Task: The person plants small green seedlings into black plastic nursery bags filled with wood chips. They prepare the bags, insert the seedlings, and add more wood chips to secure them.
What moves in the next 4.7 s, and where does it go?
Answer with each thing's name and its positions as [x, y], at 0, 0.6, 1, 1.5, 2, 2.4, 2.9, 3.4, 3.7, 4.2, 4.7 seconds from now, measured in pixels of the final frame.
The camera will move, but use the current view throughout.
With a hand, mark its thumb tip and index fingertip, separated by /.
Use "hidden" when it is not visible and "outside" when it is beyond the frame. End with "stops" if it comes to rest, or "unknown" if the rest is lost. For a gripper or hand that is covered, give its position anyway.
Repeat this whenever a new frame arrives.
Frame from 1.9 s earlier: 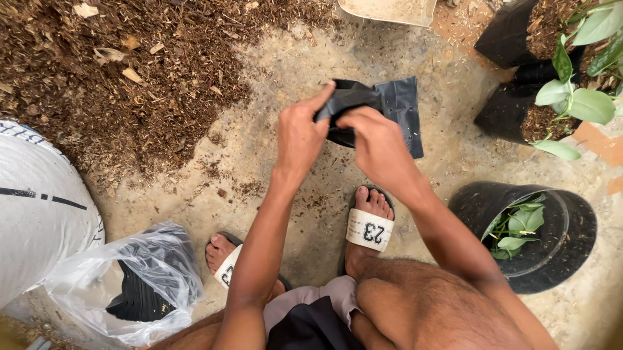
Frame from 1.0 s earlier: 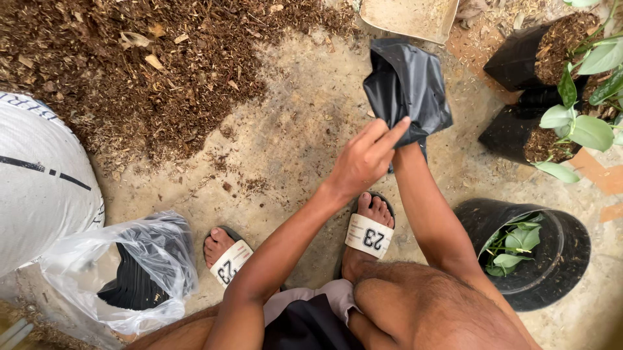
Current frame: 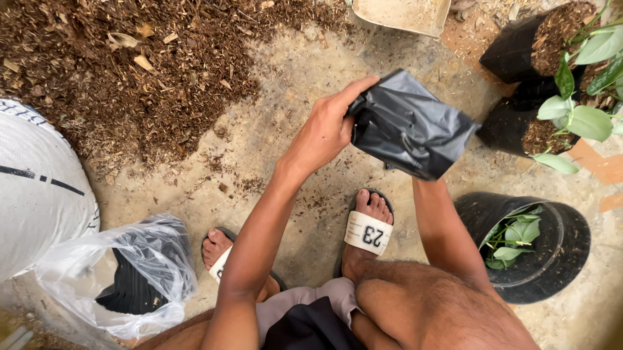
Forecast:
black plastic nursery bag: [411, 124] [394, 131] [373, 150] [402, 142] [397, 158] [389, 165] [377, 165] [388, 155] [341, 145] [269, 125] [272, 132]
left hand: [346, 116]/[373, 77] [345, 107]/[351, 72] [345, 113]/[343, 86] [353, 114]/[365, 98] [379, 151]/[382, 109] [347, 129]/[382, 116] [356, 132]/[363, 121] [352, 125]/[358, 113] [298, 126]/[306, 115] [239, 133]/[229, 113] [218, 123]/[217, 112]
right hand: [374, 125]/[374, 105] [365, 118]/[366, 98] [352, 122]/[353, 102] [354, 127]/[358, 106] [355, 140]/[362, 120] [366, 141]/[367, 122] [353, 147]/[347, 130] [355, 135]/[354, 120] [324, 140]/[315, 126] [259, 102]/[244, 87] [91, 16]/outside

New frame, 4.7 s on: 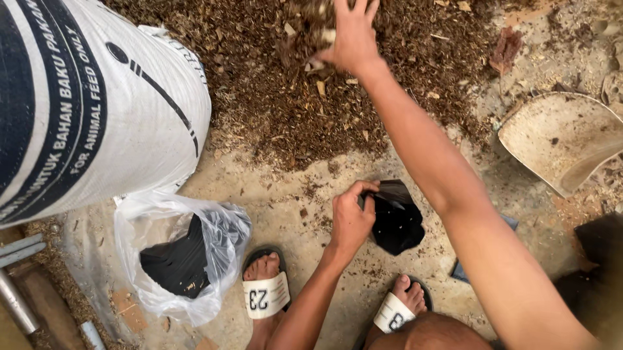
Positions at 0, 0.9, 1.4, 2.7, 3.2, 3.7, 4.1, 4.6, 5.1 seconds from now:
black plastic nursery bag: [395, 218] [387, 195] [377, 201] [386, 189] [386, 189] [377, 205] [384, 198] [387, 192] [390, 189]
flat wooden stick: hidden hidden hidden hidden hidden [370, 183] [357, 183] [370, 178] [403, 148]
left hand: [370, 194]/[376, 185] [362, 180]/[363, 164] [364, 200]/[365, 181] [312, 91]/[310, 68] [341, 107]/[317, 84] [371, 171]/[375, 167] [358, 178]/[367, 169] [371, 181]/[368, 163] [391, 178]/[381, 155]
right hand: [318, 57]/outside [434, 157]/[427, 112] [381, 194]/[380, 193] [308, 89]/[330, 34] [412, 103]/[401, 95] [403, 194]/[399, 187] [392, 182]/[395, 175] [398, 209]/[392, 198] [415, 106]/[420, 90]

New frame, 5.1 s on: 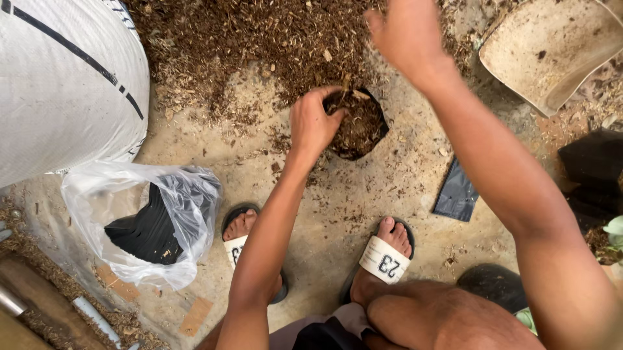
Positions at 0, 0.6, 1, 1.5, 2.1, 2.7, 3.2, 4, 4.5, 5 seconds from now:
black plastic nursery bag: [355, 122] [352, 123] [352, 123] [345, 128] [364, 131] [357, 126] [347, 128] [393, 151] [410, 153] [398, 158]
flat wooden stick: [366, 74] [410, 22] [410, 22] [410, 22] [410, 22] [410, 22] hidden hidden hidden hidden
left hand: [352, 108]/[341, 85] [282, 56]/[292, 47] [332, 103]/[317, 73] [324, 103]/[331, 93] [364, 152]/[365, 118] [345, 138]/[358, 115] [324, 118]/[333, 102] [377, 130]/[378, 118] [395, 138]/[393, 137] [426, 183]/[434, 170]
right hand: [366, 14]/outside [310, 57]/[311, 16] unknown

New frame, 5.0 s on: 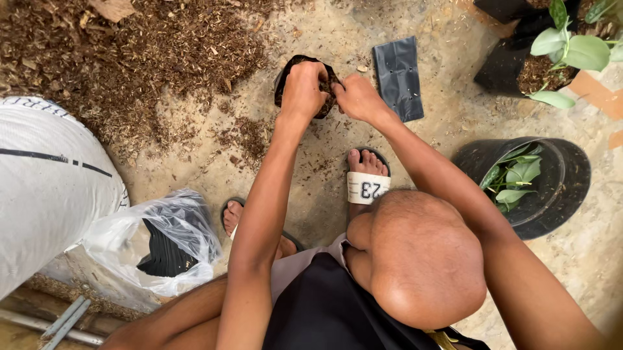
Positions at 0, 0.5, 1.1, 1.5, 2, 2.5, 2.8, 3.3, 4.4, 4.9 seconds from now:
black plastic nursery bag: [304, 86] [299, 83] [298, 86] [296, 88] [298, 88] [303, 87] [301, 86] [302, 86] [287, 74] [298, 90]
left hand: [326, 92]/[324, 77] [326, 79]/[322, 75] [282, 87]/[267, 86] [290, 106]/[264, 85] [303, 63]/[295, 29] [307, 63]/[311, 54] [275, 94]/[264, 82] [271, 88]/[249, 62] [177, 36]/[173, 26] [277, 77]/[273, 46]
right hand: [331, 84]/[341, 98] [329, 82]/[345, 94] [318, 88]/[312, 87] [300, 99]/[299, 91] [311, 102]/[304, 87] [298, 90]/[301, 80] [299, 99]/[289, 84] [303, 119]/[301, 115] [171, 18]/[183, 1] [286, 85]/[280, 63]

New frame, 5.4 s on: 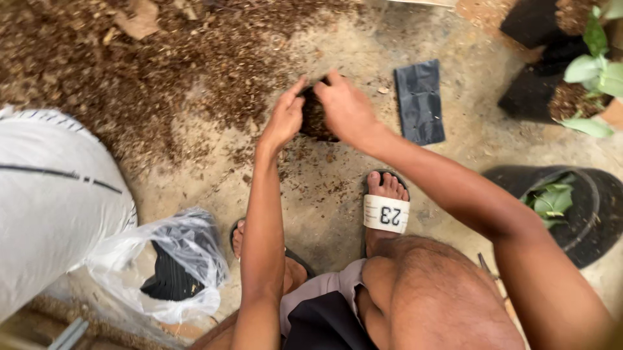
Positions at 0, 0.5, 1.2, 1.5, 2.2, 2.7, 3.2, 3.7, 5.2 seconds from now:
black plastic nursery bag: [318, 112] [325, 118] [337, 114] stops
bunch of green seedlings: hidden hidden hidden [568, 214] [622, 247] outside [534, 125] [510, 106] [466, 108]
left hand: [298, 98]/[305, 76] [320, 110]/[318, 104] [228, 12]/[233, 19] unknown
right hand: [326, 115]/[316, 102] [334, 92]/[329, 87] [572, 197]/[595, 177] [533, 220]/[539, 230] outside/[618, 253] [620, 250]/[605, 232] [500, 161]/[502, 151] [489, 161]/[478, 155] [619, 223]/[617, 219]

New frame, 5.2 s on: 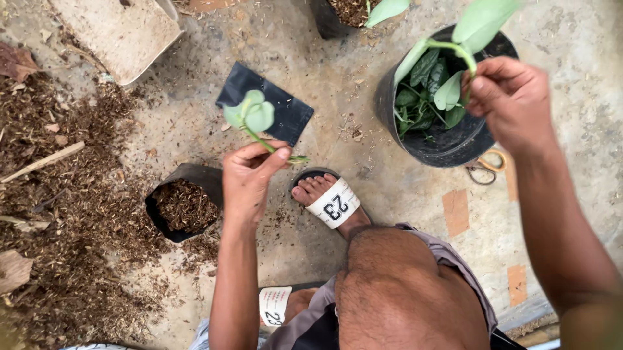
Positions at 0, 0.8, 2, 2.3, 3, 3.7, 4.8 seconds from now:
bunch of green seedlings: [253, 122] [271, 117] [232, 124] [237, 123] [244, 130] [84, 231] [75, 221]
left hand: [286, 152]/[283, 143] [295, 152]/[292, 136] [259, 150]/[255, 139] [261, 152]/[258, 141] [270, 160]/[265, 144] [124, 223]/[108, 214] [92, 232]/[93, 205]
right hand: [470, 82]/[466, 79] [303, 157]/[298, 149] [461, 98]/[462, 97] [467, 126]/[476, 114] [355, 133]/[346, 123] [141, 215]/[121, 213] [137, 220]/[142, 227]

